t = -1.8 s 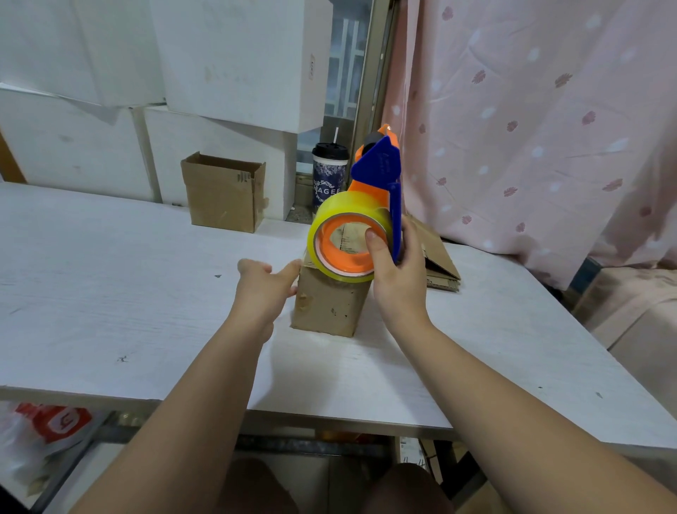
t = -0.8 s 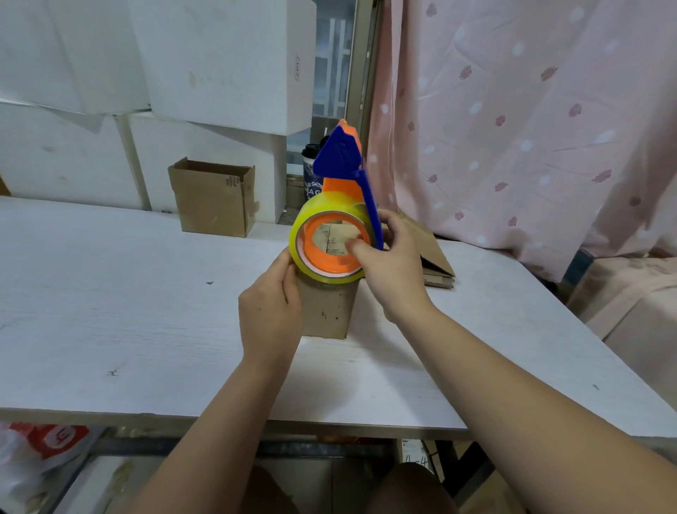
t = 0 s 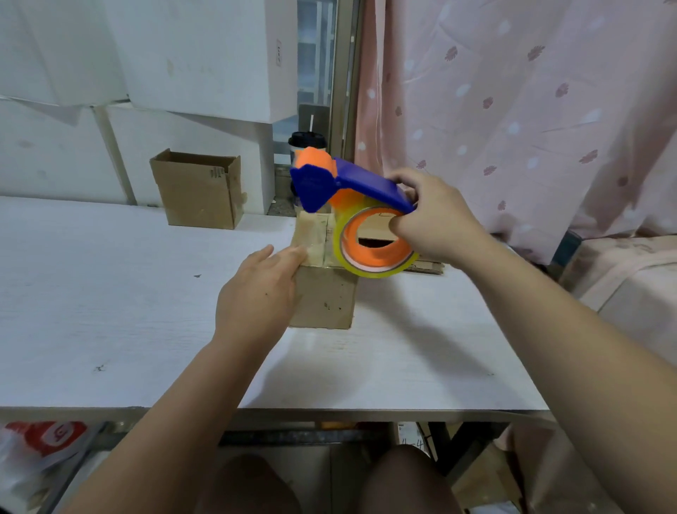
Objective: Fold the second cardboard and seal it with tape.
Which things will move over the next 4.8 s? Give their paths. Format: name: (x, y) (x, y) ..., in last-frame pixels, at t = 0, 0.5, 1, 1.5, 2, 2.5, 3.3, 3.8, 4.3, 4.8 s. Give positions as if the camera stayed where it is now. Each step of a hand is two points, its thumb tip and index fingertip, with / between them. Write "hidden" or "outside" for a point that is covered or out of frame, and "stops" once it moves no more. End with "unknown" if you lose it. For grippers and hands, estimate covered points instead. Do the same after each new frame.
blue and orange tape dispenser with yellow tape: (358, 212) (396, 243) (396, 264) (399, 267) (405, 264) (406, 266) (431, 268) (422, 297) (416, 294) (415, 291)
closed brown cardboard box: (323, 271) (327, 270) (326, 271) (330, 266) (325, 254) (324, 255) (315, 252) (302, 252) stops
left hand: (288, 269)/(300, 245) (290, 276)/(301, 254) (293, 280)/(306, 247) (334, 291)/(327, 261) (349, 280)/(339, 272) (354, 268)/(341, 268) (338, 271)/(325, 271) (323, 269)/(312, 270) (329, 290)/(311, 265) (337, 285)/(312, 255)
right hand: (392, 225)/(374, 189) (428, 250)/(411, 218) (420, 280)/(407, 245) (404, 286)/(408, 255) (410, 286)/(419, 242) (423, 286)/(419, 242) (448, 282)/(444, 238) (446, 282)/(399, 236) (434, 289)/(396, 247) (428, 286)/(389, 246)

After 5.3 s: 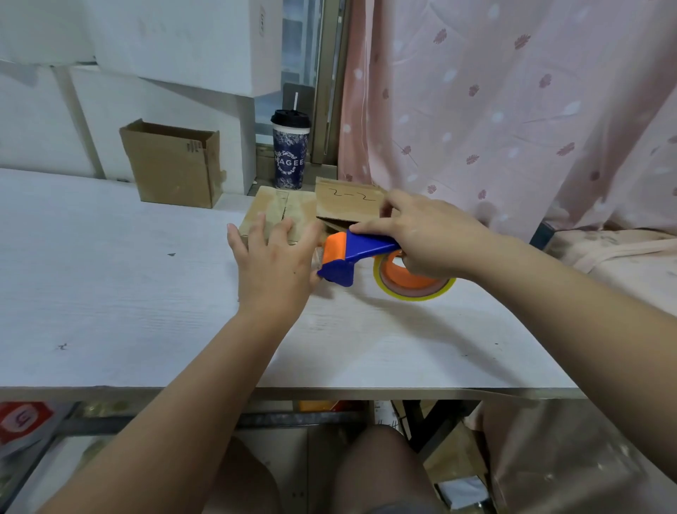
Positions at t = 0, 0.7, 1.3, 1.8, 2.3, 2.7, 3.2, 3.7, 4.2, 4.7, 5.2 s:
blue and orange tape dispenser with yellow tape: (389, 262) (379, 271) (395, 316) (398, 295) (420, 299) (400, 288) (391, 276) (387, 280) (401, 263) stops
left hand: (318, 263)/(311, 224) (315, 285)/(320, 252) (335, 305)/(320, 279) (325, 263)/(319, 273) (325, 269)/(315, 284) (303, 267)/(332, 231) (300, 246)/(299, 207) (304, 266)/(291, 227) (285, 253)/(281, 251) (281, 251)/(271, 246) (265, 244)/(264, 242)
right hand: (397, 239)/(346, 220) (379, 246)/(336, 252) (407, 301)/(386, 308) (400, 314)/(384, 302) (419, 299)/(407, 301) (405, 301)/(395, 300) (391, 273)/(388, 259) (363, 250)/(359, 233) (301, 269)/(298, 219) (296, 260)/(300, 225) (304, 254)/(300, 228)

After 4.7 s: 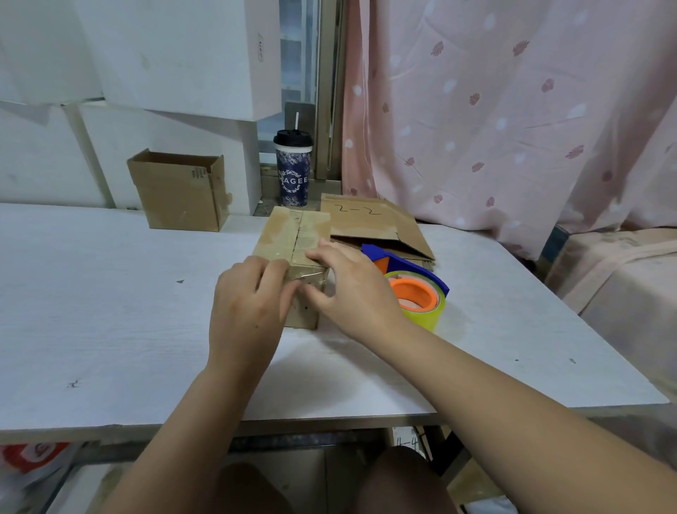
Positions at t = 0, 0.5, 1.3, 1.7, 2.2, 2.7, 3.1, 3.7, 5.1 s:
closed brown cardboard box: (293, 265) (293, 266) (291, 269) (292, 271) (292, 271) (287, 273) (289, 274) (288, 278) (285, 281)
left hand: (288, 275)/(277, 271) (271, 269)/(270, 267) (266, 273)/(276, 272) (265, 274)/(274, 272) (275, 273)/(268, 268) (241, 273)/(257, 246) (246, 280)/(257, 248) (251, 282)/(264, 257) (294, 263)/(293, 254)
right hand: (303, 283)/(306, 247) (311, 277)/(306, 250) (337, 271)/(302, 249) (335, 270)/(308, 249) (338, 281)/(310, 252) (329, 279)/(307, 249) (328, 281)/(309, 250) (329, 280)/(310, 247) (302, 271)/(304, 257)

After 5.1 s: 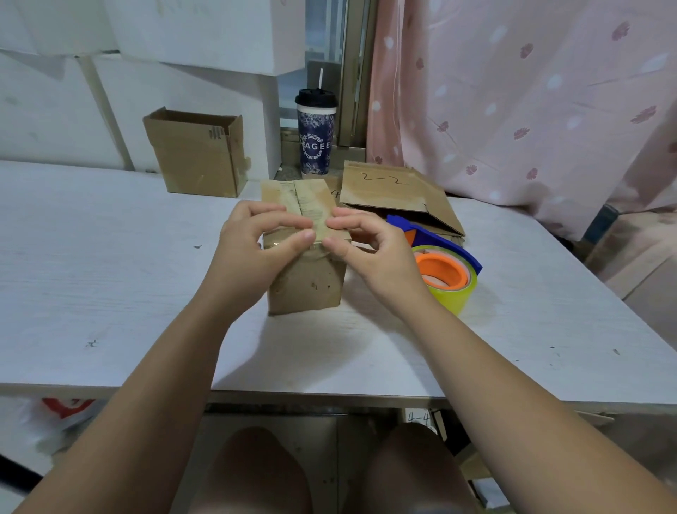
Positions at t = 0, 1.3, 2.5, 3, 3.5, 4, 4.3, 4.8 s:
blue and orange tape dispenser with yellow tape: (437, 265) (437, 265) (418, 266) (429, 270) (442, 269) (401, 162) (363, 146) (337, 162)
closed brown cardboard box: (305, 249) (304, 245) (317, 253) (311, 254) (318, 250) (325, 243) (316, 256) (316, 256)
left hand: (315, 231)/(313, 220) (281, 235)/(299, 224) (289, 274)/(295, 237) (316, 271)/(320, 236) (326, 247)/(333, 221) (306, 235)/(326, 224) (323, 149)/(326, 157) (271, 132)/(286, 138)
right hand: (322, 240)/(326, 224) (330, 239)/(320, 222) (429, 239)/(411, 210) (446, 269)/(442, 261) (448, 288)/(435, 281) (404, 186)/(401, 167) (367, 158)/(376, 174) (348, 190)/(378, 131)

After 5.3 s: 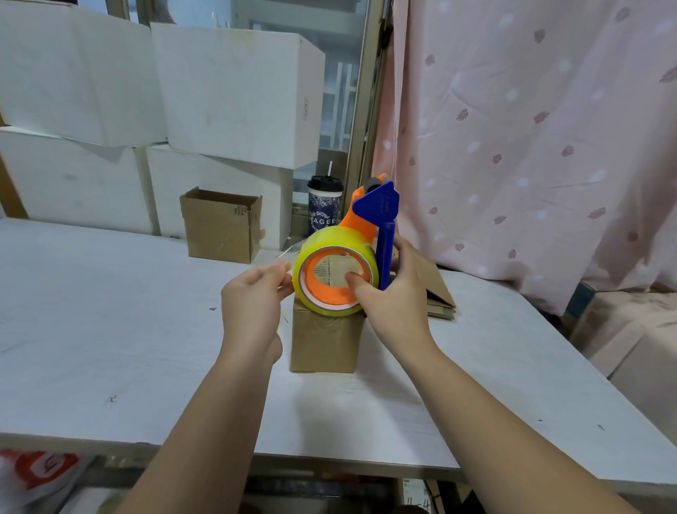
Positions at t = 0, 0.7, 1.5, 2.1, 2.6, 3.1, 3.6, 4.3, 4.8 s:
blue and orange tape dispenser with yellow tape: (349, 252) (348, 249) (331, 246) (324, 245) (318, 248) (319, 247) (316, 248) stops
left hand: (281, 259)/(292, 264) (272, 280)/(292, 278) (266, 300)/(285, 286) (260, 272)/(265, 282) (267, 283)/(266, 288) (263, 294)/(265, 293) (272, 295)/(278, 298) (293, 328)/(282, 292) (295, 308)/(289, 295)
right hand: (342, 265)/(379, 231) (349, 269)/(382, 256) (345, 263)/(361, 242) (333, 269)/(354, 234) (331, 276)/(351, 239) (336, 256)/(347, 231) (331, 271)/(340, 244) (331, 277)/(339, 249) (327, 275)/(339, 243)

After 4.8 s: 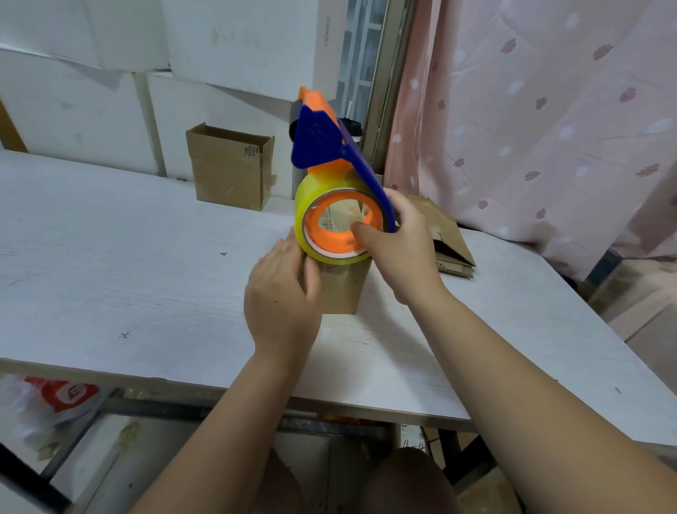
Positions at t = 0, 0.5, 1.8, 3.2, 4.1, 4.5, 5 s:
blue and orange tape dispenser with yellow tape: (337, 187) (331, 190) (383, 210) (408, 196) (412, 207) (414, 216) (423, 231)
closed brown cardboard box: (335, 271) (337, 270) (339, 262) stops
left hand: (312, 254)/(305, 241) (294, 248)/(295, 259) (303, 248)/(306, 233) (303, 247)/(307, 234) (304, 253)/(306, 235) stops
right hand: (347, 221)/(363, 184) (354, 209)/(371, 135) (423, 196)/(391, 170) (442, 223)/(440, 178) (457, 220)/(443, 182) (454, 230)/(442, 194) (452, 253)/(448, 216)

